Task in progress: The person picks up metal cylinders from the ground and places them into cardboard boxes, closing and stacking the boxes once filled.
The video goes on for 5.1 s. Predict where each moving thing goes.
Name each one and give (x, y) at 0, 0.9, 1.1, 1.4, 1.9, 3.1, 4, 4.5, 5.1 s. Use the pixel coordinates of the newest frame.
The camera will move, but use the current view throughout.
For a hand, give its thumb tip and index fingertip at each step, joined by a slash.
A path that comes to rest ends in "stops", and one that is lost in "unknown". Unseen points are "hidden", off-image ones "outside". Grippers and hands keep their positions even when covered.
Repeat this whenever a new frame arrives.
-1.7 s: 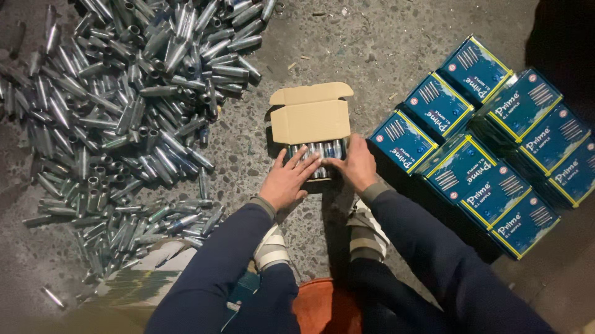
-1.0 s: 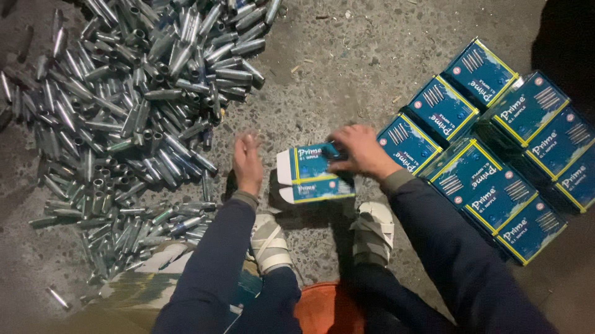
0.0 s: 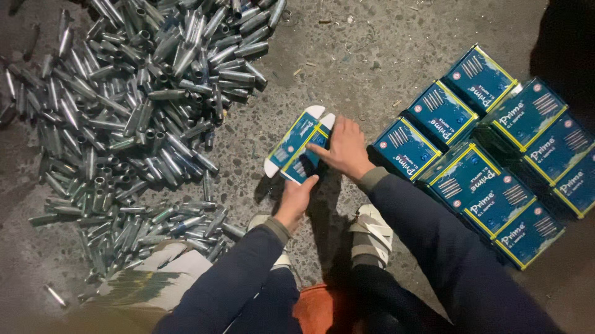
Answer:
blue Prime cardboard box: (305, 150) (307, 153) (307, 154) (309, 167) (316, 163) (315, 161) (313, 158) (315, 159) (318, 156)
left hand: (319, 174)/(302, 173) (290, 152)/(287, 158) (292, 146)/(287, 150) (294, 165)/(279, 152) (297, 165)/(288, 137) (293, 170)/(288, 146) (289, 148)/(286, 135) (291, 149)/(288, 139) (288, 167)/(292, 145)
right hand: (306, 147)/(336, 119) (326, 140)/(329, 136) (319, 136)/(328, 125) (318, 168)/(329, 147) (330, 163)/(332, 138) (333, 168)/(339, 140) (342, 144)/(342, 143) (338, 141)/(342, 146) (283, 149)/(284, 121)

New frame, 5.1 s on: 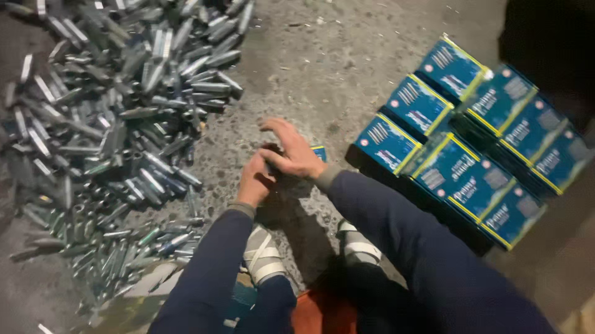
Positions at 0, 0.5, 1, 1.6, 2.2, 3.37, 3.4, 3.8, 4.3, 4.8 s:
blue Prime cardboard box: (297, 162) (305, 163) (410, 85) (454, 70) (460, 64) stops
blue Prime cardboard box: hidden hidden hidden hidden hidden hidden hidden hidden (240, 74) (255, 131)
left hand: (271, 175)/(273, 153) (302, 163)/(285, 157) (300, 168)/(290, 152) (292, 173)/(283, 160) (290, 176)/(278, 162) unknown
right hand: (262, 159)/(260, 130) (314, 170)/(303, 148) (421, 95)/(392, 68) (458, 79)/(433, 58) (467, 99)/(465, 47) (335, 142)/(323, 129) (334, 143)/(322, 131) (323, 149)/(313, 136) (332, 101)/(329, 101) (318, 187)/(289, 168)

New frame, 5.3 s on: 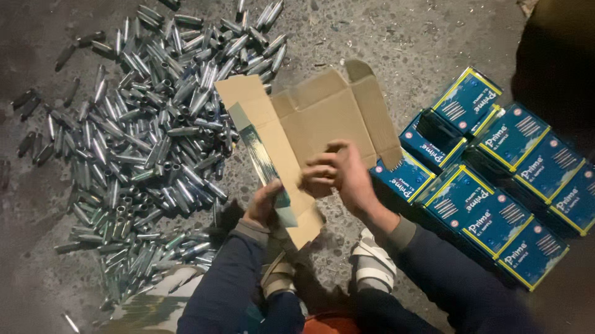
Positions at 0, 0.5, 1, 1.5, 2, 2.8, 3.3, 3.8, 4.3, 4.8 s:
blue Prime cardboard box: (297, 153) (264, 164) (266, 165) (258, 157) (278, 171) (275, 182) (296, 187) (299, 184) (293, 191) (306, 202)
left hand: (295, 179)/(307, 168) (271, 168)/(293, 165) (258, 179)/(292, 161) (282, 202)/(284, 184) (305, 225)/(301, 190) (289, 207)/(280, 171) (294, 207)/(278, 139) (297, 183)/(280, 180) (281, 185)/(278, 194) (286, 194)/(281, 201)
right hand: (335, 169)/(322, 150) (305, 186)/(318, 189) (302, 205)/(302, 186) (319, 176)/(324, 171) (301, 192)/(310, 195) (304, 196)/(311, 195) (315, 192)/(315, 192) (336, 177)/(341, 170) (323, 184)/(336, 172) (318, 182)/(327, 146)

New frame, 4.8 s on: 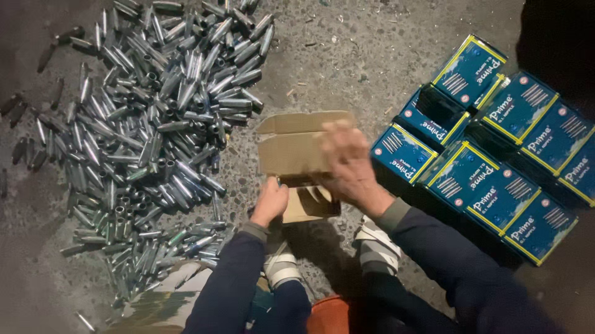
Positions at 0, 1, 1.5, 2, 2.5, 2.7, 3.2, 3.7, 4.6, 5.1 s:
blue Prime cardboard box: (307, 190) (322, 176) stops
bunch of metal cylinders: hidden hidden hidden hidden (224, 190) (200, 174) (222, 182) (324, 171) (319, 178) (319, 183)
bunch of metal cylinders: hidden hidden (202, 237) (211, 233) (188, 206) (204, 201) (209, 200) (283, 184) (291, 187) (290, 189)
left hand: (285, 184)/(280, 191) (205, 236)/(191, 209) (201, 253)/(197, 226) (206, 242)/(206, 224) (201, 213)/(190, 212) (208, 212)/(206, 209) (219, 206)/(211, 205) (291, 185)/(282, 185) (301, 190)/(293, 187) (299, 192)/(292, 193)
right hand: (316, 171)/(322, 132) (302, 171)/(300, 163) (214, 241)/(218, 241) (222, 247)/(225, 238) (230, 198)/(231, 186) (205, 176)/(206, 171) (224, 192)/(228, 178) (322, 181)/(325, 176) (313, 185)/(321, 179) (321, 183)/(329, 181)

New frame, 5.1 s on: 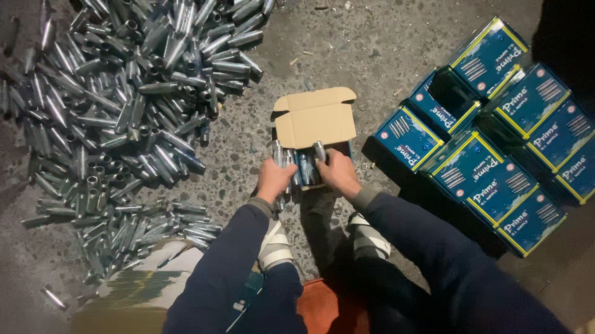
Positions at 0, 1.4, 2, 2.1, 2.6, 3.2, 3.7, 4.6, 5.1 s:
bunch of metal cylinders: (283, 165) (285, 168) (284, 168) (285, 167) (293, 165) (291, 165) (271, 147) (308, 169) (308, 169)
left hand: (293, 169)/(284, 169) (296, 167)/(285, 172) (296, 162)/(290, 169) (297, 159)/(293, 166) (301, 150)/(301, 152) (297, 149)/(300, 151) (281, 144)/(283, 146) (254, 175)/(253, 167) (187, 154)/(139, 166)
right hand: (316, 161)/(324, 160) (327, 163)/(334, 151) (333, 168)/(337, 143) (324, 171)/(331, 152) (339, 168)/(350, 161) (337, 163)/(351, 153) (307, 171)/(314, 163) (319, 168)/(328, 168) (317, 164)/(326, 161)

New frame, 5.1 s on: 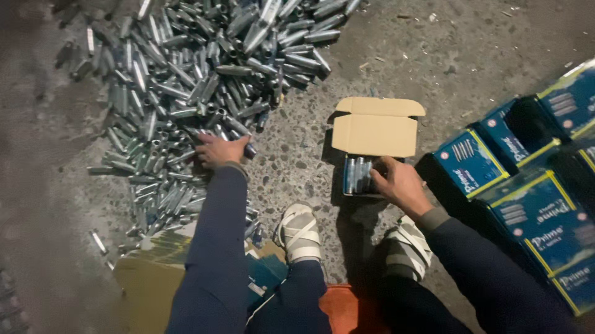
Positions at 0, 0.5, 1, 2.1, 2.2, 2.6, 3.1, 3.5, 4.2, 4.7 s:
bunch of metal cylinders: hidden hidden (257, 153) (365, 164) (364, 164) (383, 168) (390, 172) (390, 175) (410, 171) (410, 171)
single metal cylinder: hidden hidden hidden hidden hidden hidden hidden hidden (345, 131) (319, 128)
left hand: (246, 135)/(202, 138) (238, 146)/(207, 139) (249, 142)/(247, 147) (348, 166)/(342, 161) (348, 166)/(342, 161) (359, 178)/(353, 173) (365, 186)/(360, 178) (365, 191)/(367, 174) (296, 153)/(286, 136) (303, 134)/(307, 121)
right hand: (370, 170)/(379, 169) (377, 172)/(381, 169) (375, 170)/(379, 169) (370, 172)/(379, 166) (369, 169)/(378, 164) (374, 167)/(384, 165) (385, 167)/(398, 172) (374, 173)/(376, 168) (369, 142)/(361, 124) (322, 143)/(315, 137)

